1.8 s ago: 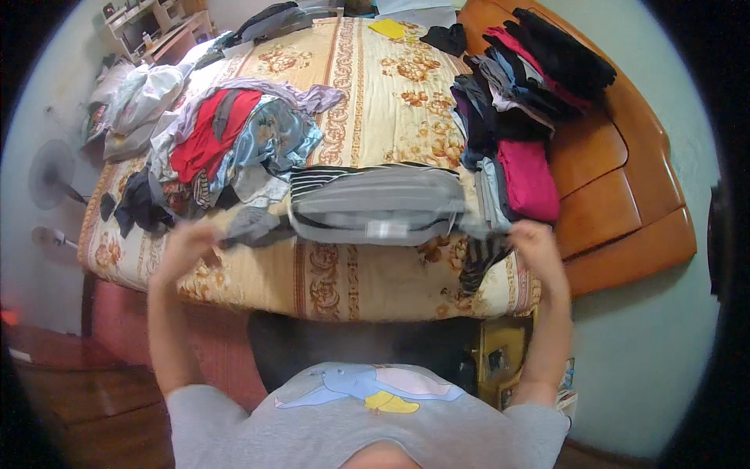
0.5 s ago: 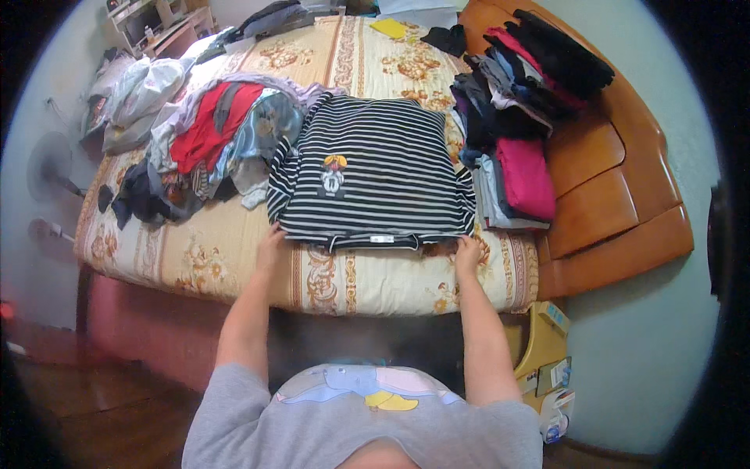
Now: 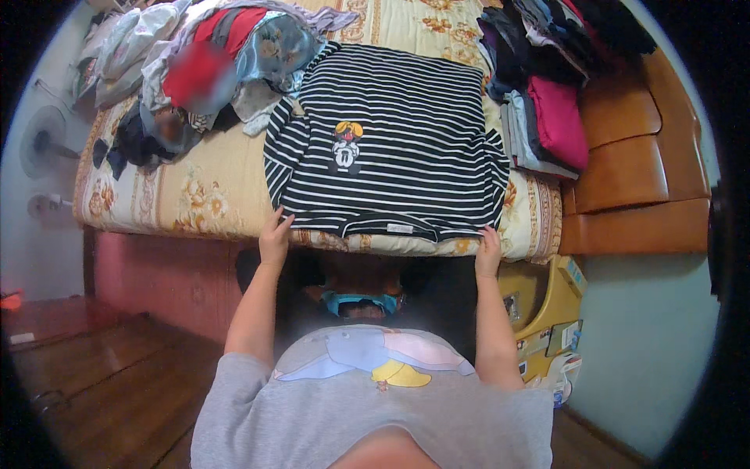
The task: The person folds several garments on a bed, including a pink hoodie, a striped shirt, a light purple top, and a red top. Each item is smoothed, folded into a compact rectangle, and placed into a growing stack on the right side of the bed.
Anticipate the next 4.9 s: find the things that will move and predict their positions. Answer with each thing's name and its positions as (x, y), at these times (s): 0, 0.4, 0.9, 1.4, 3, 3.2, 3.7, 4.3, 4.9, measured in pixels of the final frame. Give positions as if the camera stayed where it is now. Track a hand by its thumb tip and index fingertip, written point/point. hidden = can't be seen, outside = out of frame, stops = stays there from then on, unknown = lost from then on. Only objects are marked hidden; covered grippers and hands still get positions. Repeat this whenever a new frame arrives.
black and white striped shirt: (387, 143) (389, 146) (387, 136) (382, 139) (388, 139) (392, 141) (396, 148) (397, 148) (408, 148)
left hand: (287, 227)/(292, 216) (296, 224)/(298, 205) (297, 165)/(289, 154) (228, 183)/(234, 172) (305, 216)/(299, 179) (301, 218)/(300, 183) (337, 206)/(337, 178) (429, 211)/(442, 186) (482, 252)/(495, 224)
right hand: (483, 238)/(483, 230) (459, 248)/(459, 239) (314, 213)/(310, 190) (296, 235)/(281, 212) (357, 196)/(376, 182) (364, 198)/(375, 198) (493, 185)/(508, 191) (522, 212)/(514, 204) (533, 204)/(527, 199)

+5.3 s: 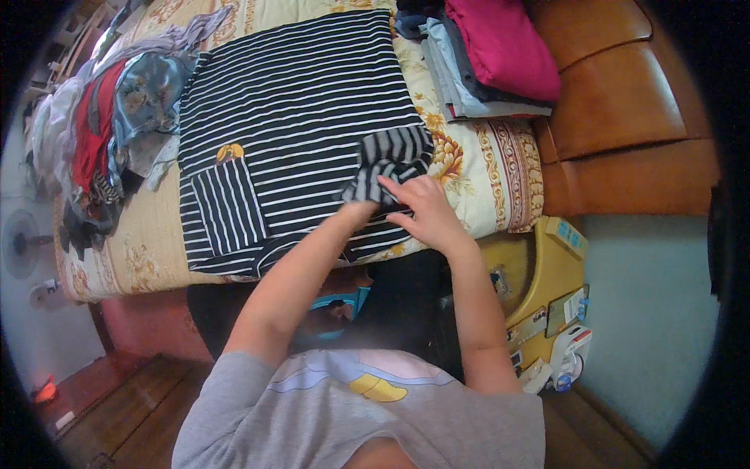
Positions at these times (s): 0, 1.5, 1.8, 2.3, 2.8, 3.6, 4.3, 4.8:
black and white striped shirt: (305, 141) (307, 140) (300, 139) (292, 142) (287, 144) (288, 143) (296, 143) (297, 139)
left hand: (380, 183)/(395, 182) (351, 181)/(328, 162) (330, 191)/(319, 171) (227, 235)/(214, 207) (212, 260)/(220, 241) (219, 261)/(225, 245) (204, 198)/(210, 193) (210, 153)/(207, 162)
right hand: (401, 214)/(392, 178) (436, 168)/(447, 153) (413, 140)/(414, 123) (403, 157)/(414, 127) (423, 231)/(404, 210) (413, 230)/(395, 215) (398, 170)/(400, 170) (386, 110)/(394, 114)

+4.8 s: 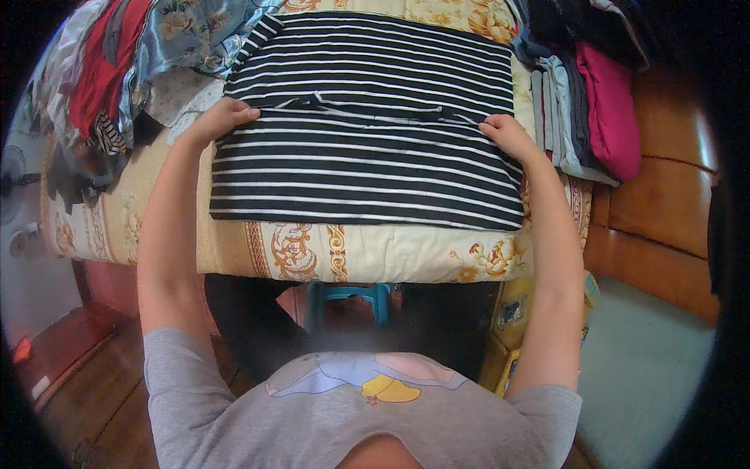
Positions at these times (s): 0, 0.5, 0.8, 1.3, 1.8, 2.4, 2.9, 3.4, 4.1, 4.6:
black and white striped shirt: (369, 123) (371, 122) (363, 154) (362, 163) (365, 161) (357, 164) (369, 167) (358, 165) (359, 171) (352, 173)
left hand: (259, 114)/(251, 124) (229, 169)/(221, 170) (224, 216)/(219, 217) (224, 187)/(216, 183) (261, 133)/(263, 108) (257, 140)/(258, 108) (267, 83)/(254, 56) (264, 286)/(246, 239) (226, 267)/(236, 252) (197, 236)/(204, 224)
right hand: (480, 126)/(483, 131) (504, 177)/(515, 172) (498, 206)/(505, 197) (505, 185)/(507, 179) (488, 159)/(493, 137) (461, 181)/(473, 159) (445, 188)/(458, 162) (451, 236)/(473, 206) (489, 269)/(479, 252) (506, 229)/(504, 221)

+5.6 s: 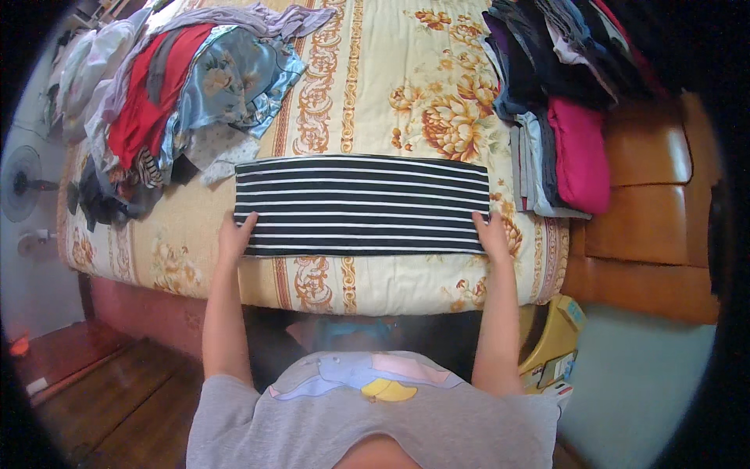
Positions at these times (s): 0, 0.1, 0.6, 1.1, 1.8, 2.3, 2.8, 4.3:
black and white striped shirt: (363, 205) (363, 204) (360, 245) (361, 246) (402, 239) (404, 239) (412, 240) (400, 253)
left hand: (253, 213)/(240, 213) (251, 225)/(246, 226) (245, 270)/(244, 268) (247, 250)/(250, 241) (450, 249)/(437, 219) (442, 280)/(443, 255) (371, 251)/(359, 252) (337, 284)/(339, 272)
right hand: (477, 211)/(488, 211) (475, 225)/(479, 222) (479, 263)/(478, 262) (365, 299)/(374, 268) (448, 210)/(432, 210) (465, 217)/(458, 216) (470, 241)/(478, 245) (462, 289)/(465, 281)

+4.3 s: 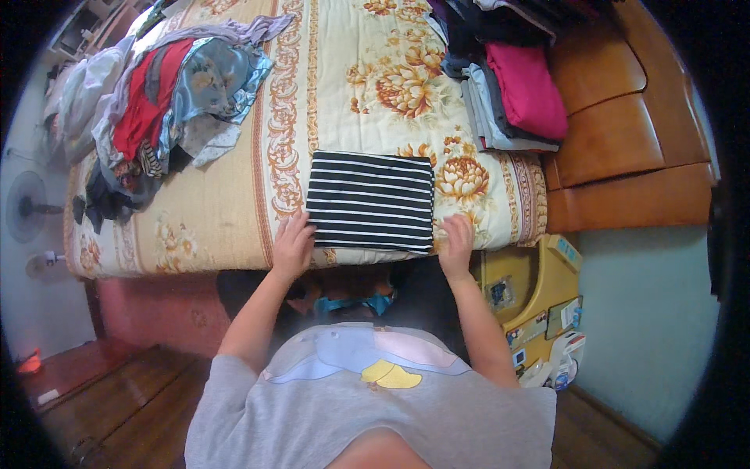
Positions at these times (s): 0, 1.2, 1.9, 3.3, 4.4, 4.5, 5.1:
black and white striped shirt: (370, 202) (370, 194) (547, 81) (534, 83) stops
light purple top: (240, 32) (240, 32) (240, 32) (240, 32) (245, 92) (256, 99) (327, 155)
left hand: (317, 238)/(317, 224) (327, 203)/(319, 201) (508, 29)/(502, 31) (233, 189)/(231, 182) (263, 141)/(267, 127) (280, 156)/(285, 141) (333, 216)/(321, 196)
right hand: (436, 228)/(436, 220) (414, 201)/(414, 194) (571, 113)/(577, 108) (363, 185)/(368, 167) (374, 183)/(374, 166) (374, 182)/(373, 166) (358, 207)/(358, 199)

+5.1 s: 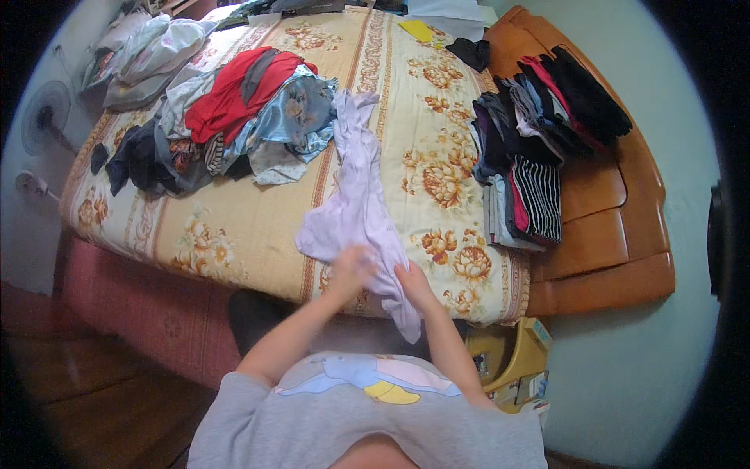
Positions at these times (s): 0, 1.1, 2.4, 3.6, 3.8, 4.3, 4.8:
light purple top: (357, 217) (390, 224) (356, 261) (389, 261) (380, 256) (381, 280) (435, 56)
left hand: (376, 268)/(367, 250) (406, 308)/(407, 302) (291, 221)/(284, 213) (321, 251)/(316, 248) (304, 233)/(301, 235) (269, 255)/(264, 252) outside
right hand: (394, 266)/(392, 260) (421, 258)/(421, 252) (371, 189)/(373, 184) (507, 237)/(501, 239) (502, 248)/(502, 249) (518, 274)/(516, 270) (606, 75)/(603, 68)

